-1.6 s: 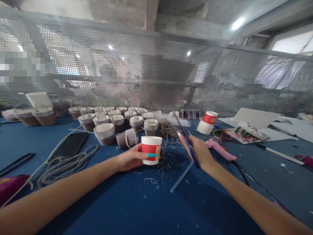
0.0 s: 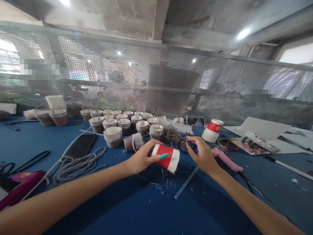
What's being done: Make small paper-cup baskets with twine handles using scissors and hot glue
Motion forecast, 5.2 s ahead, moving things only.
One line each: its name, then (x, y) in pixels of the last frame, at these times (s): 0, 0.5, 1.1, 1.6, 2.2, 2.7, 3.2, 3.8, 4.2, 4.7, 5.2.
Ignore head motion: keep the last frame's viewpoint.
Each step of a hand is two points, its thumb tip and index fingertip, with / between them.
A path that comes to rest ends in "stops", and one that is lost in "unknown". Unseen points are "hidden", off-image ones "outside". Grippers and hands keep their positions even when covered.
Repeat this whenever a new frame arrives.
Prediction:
red and white paper cup: (166, 157) (157, 158) (158, 156) (157, 155) (156, 154) (155, 151) stops
length of twine: hidden hidden hidden hidden (162, 105) (187, 104) (189, 109) (173, 104) (168, 104) (166, 104) (161, 106)
left hand: (163, 157)/(163, 146) (158, 155)/(164, 144) (160, 164)/(163, 146) (156, 163)/(162, 146) (156, 163)/(161, 146) (159, 158)/(160, 140) (187, 116)/(184, 114) (155, 101)/(153, 107) (147, 97)/(145, 102) (143, 96)/(142, 99) (110, 83)/(107, 79)
right hand: (188, 145)/(187, 140) (186, 146)/(185, 142) (191, 140)/(191, 135) (147, 125)/(149, 117) (165, 101)/(163, 101) (190, 92)/(192, 95) (183, 102)/(185, 103) (182, 103)/(186, 104) (183, 106)/(186, 108) (181, 108)/(185, 110) (182, 111)/(184, 113)

